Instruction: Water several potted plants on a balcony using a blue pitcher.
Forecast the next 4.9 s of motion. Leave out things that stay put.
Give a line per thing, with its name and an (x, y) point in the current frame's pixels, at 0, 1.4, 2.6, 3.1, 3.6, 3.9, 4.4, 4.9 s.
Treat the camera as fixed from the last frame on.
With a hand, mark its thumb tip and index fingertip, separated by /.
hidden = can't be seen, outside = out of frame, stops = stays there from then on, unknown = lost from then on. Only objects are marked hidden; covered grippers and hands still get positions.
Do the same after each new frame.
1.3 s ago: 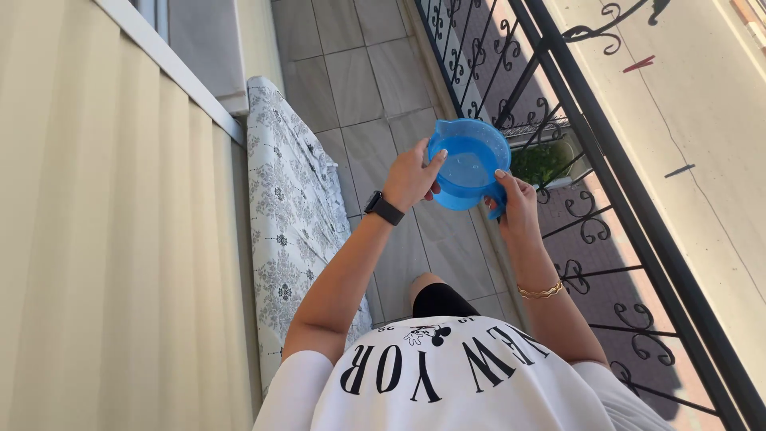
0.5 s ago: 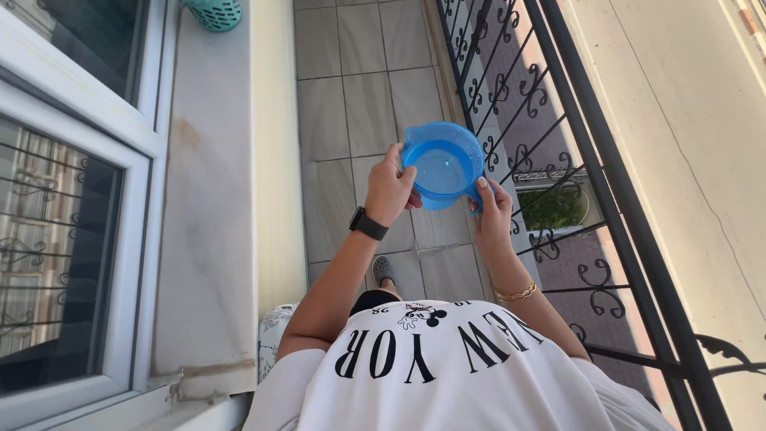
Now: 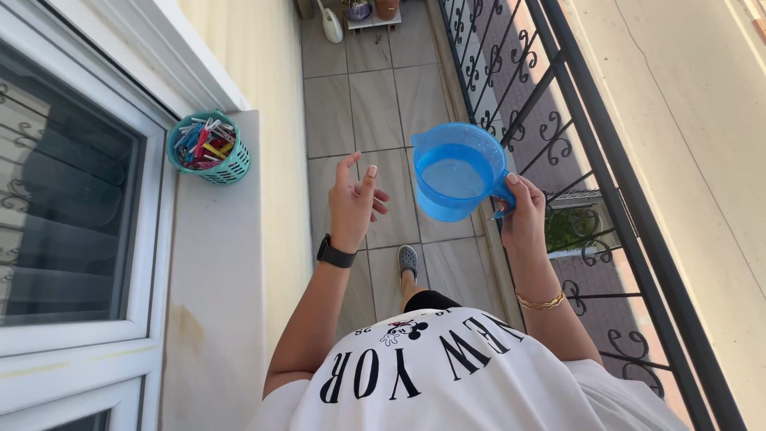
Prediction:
blue plastic pitcher: (457, 170) outside outside outside outside outside outside outside
left hand: (373, 169)/(362, 157) outside outside outside outside outside outside outside
right hand: (511, 180)/(501, 188) outside outside outside outside outside outside outside

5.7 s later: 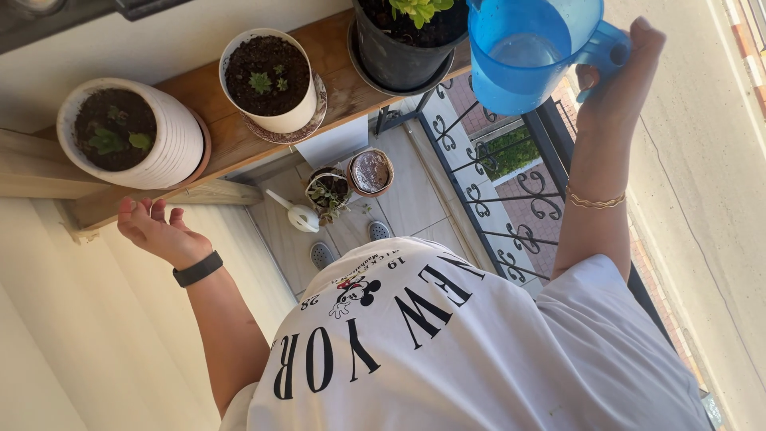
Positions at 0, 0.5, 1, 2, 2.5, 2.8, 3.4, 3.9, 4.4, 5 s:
blue plastic pitcher: (531, 48) (516, 97) (492, 99) (496, 90) (496, 88) (493, 86) stops
left hand: (134, 210)/(128, 204) (209, 177)/(210, 175) (263, 169)/(249, 141) (273, 173)/(250, 147) stops
right hand: (648, 24)/(626, 42) (613, 93)/(582, 107) (558, 83)/(544, 104) (554, 59)/(547, 95) (552, 55)/(542, 90) (549, 53)/(539, 88) (546, 50)/(539, 83) (544, 48)/(535, 82) (541, 43)/(534, 77) (536, 41)/(531, 76)

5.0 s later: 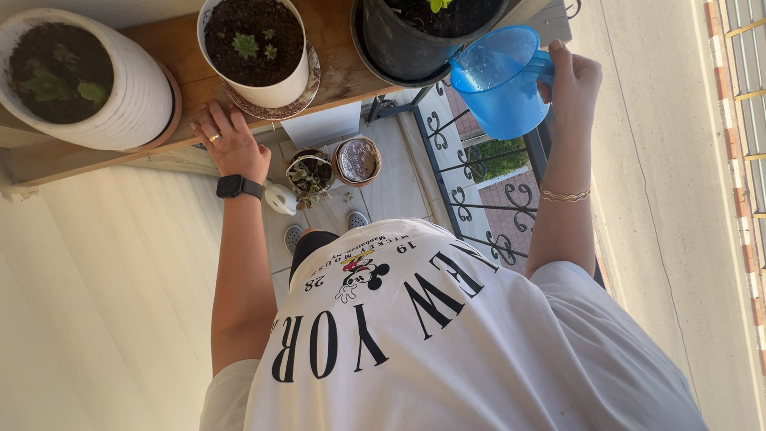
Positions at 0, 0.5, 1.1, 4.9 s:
blue plastic pitcher: (500, 80) (499, 84) (539, 94) hidden
left hand: (257, 145)/(232, 110) (258, 145)/(234, 111) (255, 146)/(228, 107) outside
right hand: (555, 41)/(544, 78) (566, 62)/(554, 97) (625, 102)/(606, 119) unknown

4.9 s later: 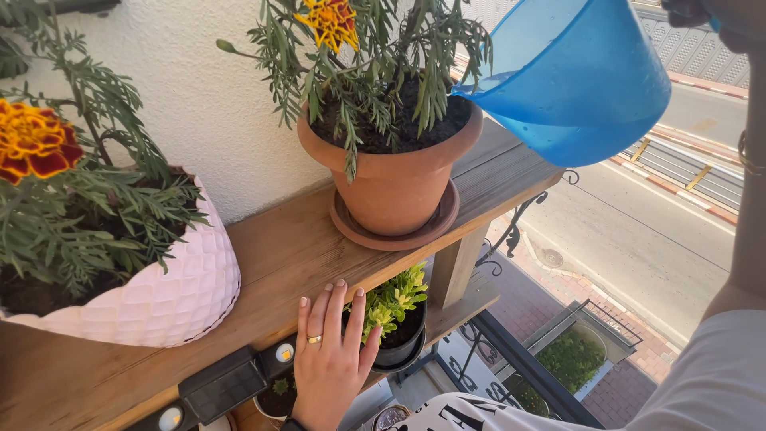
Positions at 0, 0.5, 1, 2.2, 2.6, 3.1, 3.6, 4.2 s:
blue plastic pitcher: hidden hidden (601, 303) outside outside hidden hidden hidden
left hand: (377, 328)/(358, 291) (382, 328)/(366, 291) (337, 408)/(337, 392) outside outside unknown

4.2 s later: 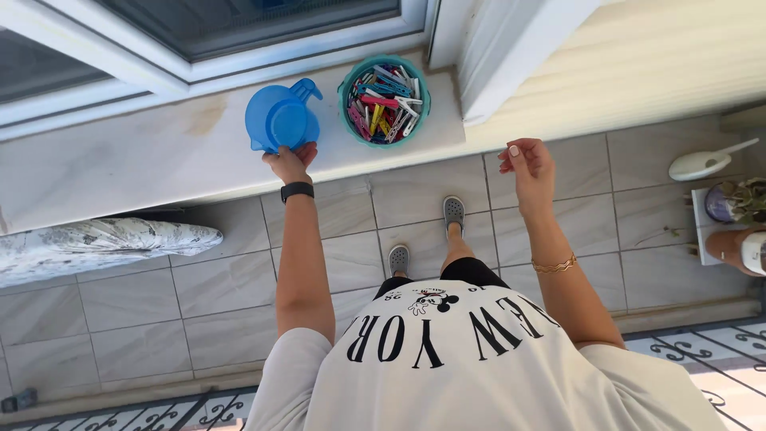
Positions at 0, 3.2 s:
left hand: (285, 147)/(274, 144) outside

